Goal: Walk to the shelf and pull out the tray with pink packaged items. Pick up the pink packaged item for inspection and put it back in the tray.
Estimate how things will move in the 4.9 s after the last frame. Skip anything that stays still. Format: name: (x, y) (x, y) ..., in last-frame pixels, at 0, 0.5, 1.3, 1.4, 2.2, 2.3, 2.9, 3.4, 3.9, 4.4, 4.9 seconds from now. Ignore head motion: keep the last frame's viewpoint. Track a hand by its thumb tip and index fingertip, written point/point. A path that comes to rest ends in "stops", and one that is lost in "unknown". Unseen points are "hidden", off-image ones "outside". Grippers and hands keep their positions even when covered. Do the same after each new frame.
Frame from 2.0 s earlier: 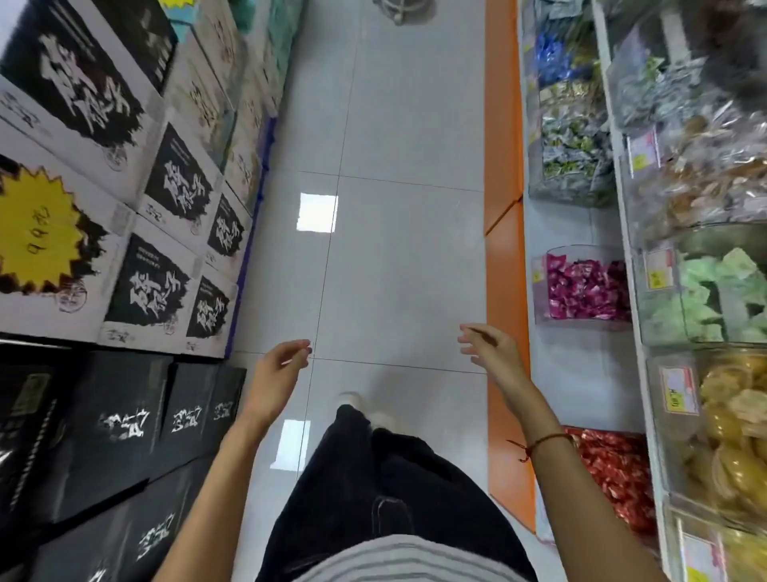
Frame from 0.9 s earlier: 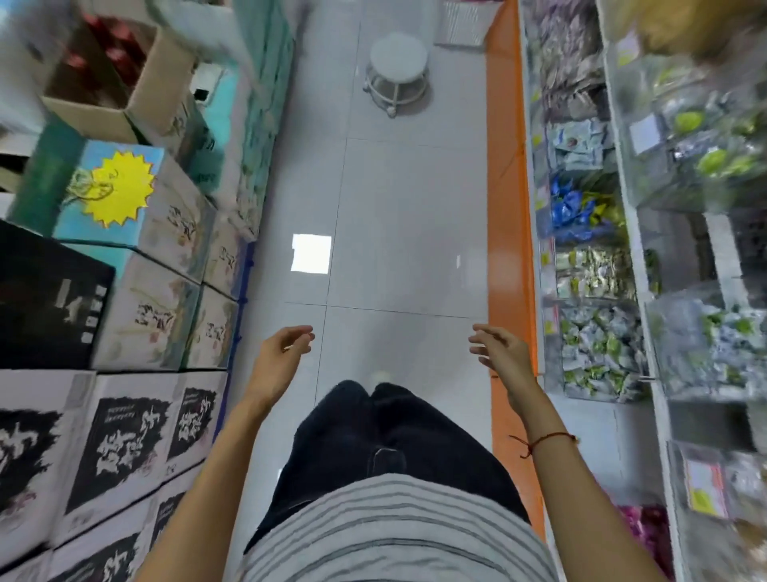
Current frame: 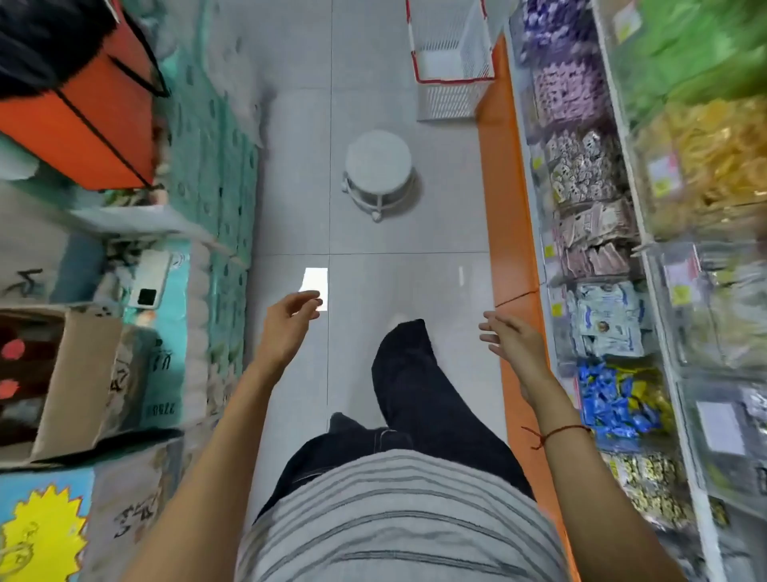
clear plastic tray of pink snack packets: (570, 94) (570, 94) (570, 94) (570, 94) (559, 96) (562, 97) (556, 98) (561, 98) (540, 98) (542, 103) (539, 111)
left hand: (315, 301)/(321, 295) (352, 125)/(354, 125) outside outside (554, 64)/(562, 66) (552, 64)/(559, 68) (552, 60)/(546, 72) (560, 54)/(550, 66) (542, 50)/(532, 60) (542, 56)/(561, 47) (544, 51)/(556, 47)
right hand: (491, 320)/(482, 313) (499, 120)/(491, 116) (569, 24)/(565, 19) (566, 32)/(561, 27) (559, 120)/(579, 119) (562, 122)/(576, 122) (558, 118)/(579, 113) (567, 115)/(576, 115) (550, 107)/(562, 107) (550, 110)/(566, 103) (584, 67)/(596, 64)

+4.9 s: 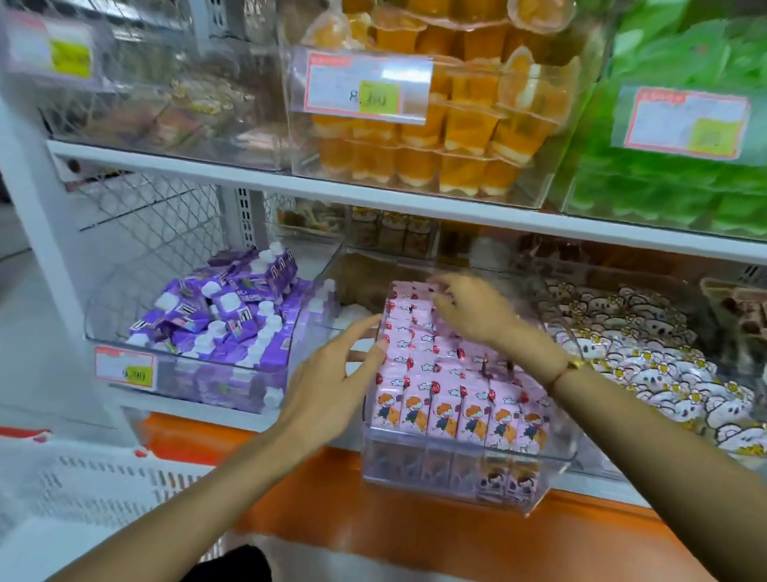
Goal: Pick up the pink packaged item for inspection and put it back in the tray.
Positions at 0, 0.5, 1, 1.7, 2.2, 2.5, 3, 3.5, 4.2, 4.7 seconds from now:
pink cartoon snack packet: hidden (404, 275) (430, 317) (428, 319) (429, 322) (425, 324) (416, 331) (404, 317) (400, 319) (332, 254)
left hand: (388, 339)/(395, 313) (387, 341)/(389, 317) (388, 312)/(379, 276) (416, 337)/(415, 327) (421, 352)/(417, 322) (431, 357)/(419, 317) (408, 330)/(419, 308) (396, 340)/(414, 296) (386, 313)/(372, 268) (329, 255)/(309, 235)
right hand: (432, 292)/(425, 278) (400, 259)/(401, 263) (471, 270)/(471, 275) (436, 306)/(436, 284) (430, 317)/(413, 301) (422, 324)/(430, 300) (431, 315)/(421, 307) (409, 340)/(408, 294) (407, 344)/(408, 307) (419, 293)/(412, 271)

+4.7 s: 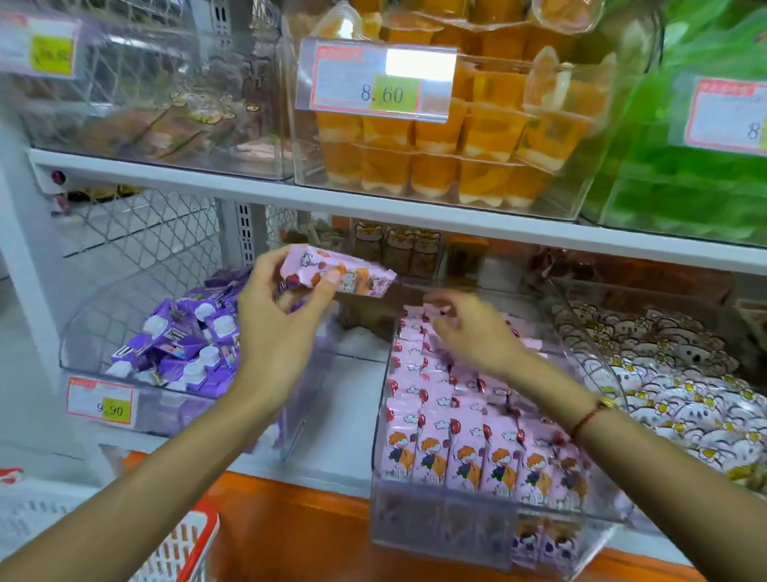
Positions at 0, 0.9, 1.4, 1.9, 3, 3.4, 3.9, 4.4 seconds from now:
pink cartoon snack packet: (338, 272) (412, 289) (414, 299) hidden hidden hidden hidden hidden
pink cartoon snack packet: hidden hidden hidden (413, 319) (469, 360) (474, 350) (473, 361) (468, 341)
left hand: (334, 273)/(313, 251) (424, 297)/(419, 274) (403, 359)/(402, 333) (402, 374)/(406, 338) (475, 393)/(473, 340) (454, 374)/(453, 329) (391, 384)/(389, 348) (465, 384)/(461, 332)
right hand: (431, 315)/(423, 291) (421, 309)/(417, 313) (417, 295)/(422, 285) (415, 320)/(413, 316) (514, 321)/(507, 318) (478, 343)/(470, 318) (482, 343)/(479, 330) (479, 335)/(478, 289)

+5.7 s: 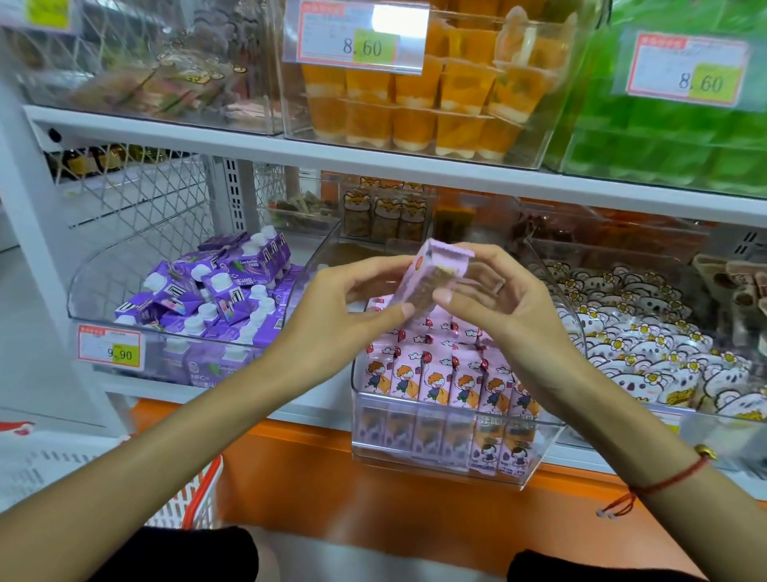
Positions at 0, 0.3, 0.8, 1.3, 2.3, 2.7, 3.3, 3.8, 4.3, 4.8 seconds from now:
pink cartoon snack packet: (429, 278) (421, 292) (407, 266) (411, 298) (419, 239) (396, 254) hidden hidden hidden hidden
pink cartoon snack packet: hidden hidden hidden hidden hidden hidden hidden hidden (394, 238) (395, 292)
left hand: (414, 311)/(427, 258) (413, 282)/(428, 285) (412, 284)/(405, 260) (387, 281)/(383, 232) (370, 308)/(379, 290) (370, 306)/(377, 289) (373, 257)/(382, 244) (399, 273)/(396, 270) (367, 202)/(366, 201) (377, 251)/(376, 243)
right hand: (438, 297)/(436, 254) (436, 276)/(426, 267) (426, 296)/(431, 261) (431, 300)/(409, 295) (408, 243)/(420, 228) (392, 262)/(400, 232) (414, 304)/(409, 285) (416, 312)/(407, 293) (411, 308)/(408, 296) (397, 307)/(387, 289)

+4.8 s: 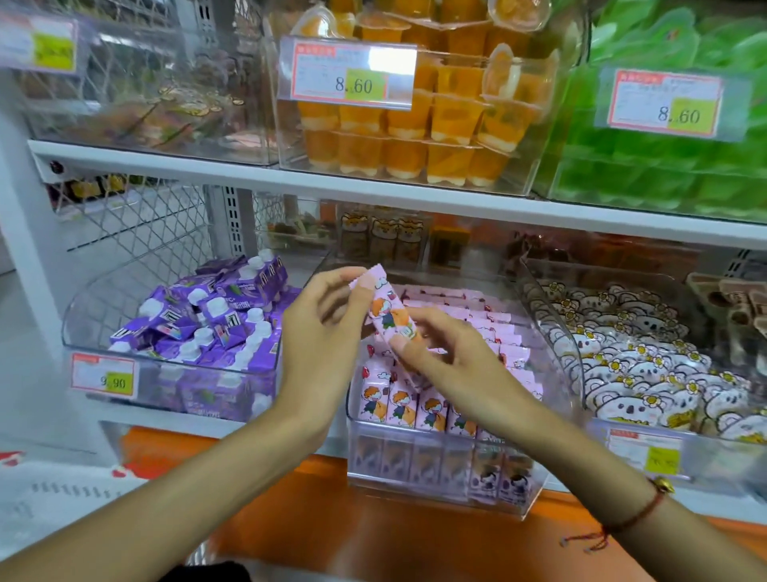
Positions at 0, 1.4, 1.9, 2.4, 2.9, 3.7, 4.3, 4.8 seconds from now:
pink cartoon snack packet: (389, 318) (424, 312) (421, 296) (417, 293) (430, 292) (429, 298) (309, 260) (358, 246)
left hand: (370, 278)/(369, 269) (424, 325)/(417, 292) (415, 318)/(419, 274) (409, 320)/(417, 278) (417, 308)/(410, 280) (421, 330)/(419, 283) (325, 279)/(287, 238) (364, 262)/(348, 208)
right hand: (391, 333)/(382, 314) (433, 302)/(431, 284) (429, 305)/(428, 273) (418, 323)/(425, 279) (456, 287)/(448, 278) (419, 322)/(442, 280) (415, 298)/(402, 284) (389, 310)/(387, 312)

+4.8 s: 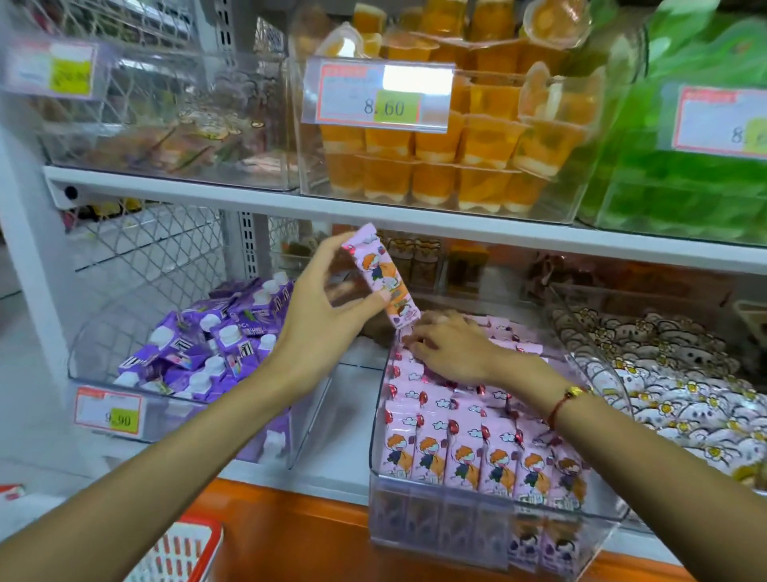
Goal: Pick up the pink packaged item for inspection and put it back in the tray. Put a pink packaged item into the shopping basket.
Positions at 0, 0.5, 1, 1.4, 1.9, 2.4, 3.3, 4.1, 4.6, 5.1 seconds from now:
pink cartoon snack packet: (382, 276) (414, 308) (414, 325) hidden hidden hidden hidden hidden hidden hidden
pink cartoon snack packet: hidden hidden hidden hidden hidden (422, 300) (486, 354) (410, 325) outside outside
left hand: (389, 294)/(373, 236) (419, 312)/(414, 274) (409, 311)/(406, 281) (401, 324)/(407, 315) (417, 336)/(412, 333) (417, 262)/(417, 262) (479, 385)/(482, 323) (415, 355)/(411, 287) outside outside
right hand: (410, 340)/(407, 341) (419, 357)/(405, 337) (425, 334)/(415, 303) (419, 338)/(413, 324) (434, 373)/(433, 347) (440, 333)/(447, 291) (486, 374)/(492, 319) (443, 275)/(427, 290) outside outside

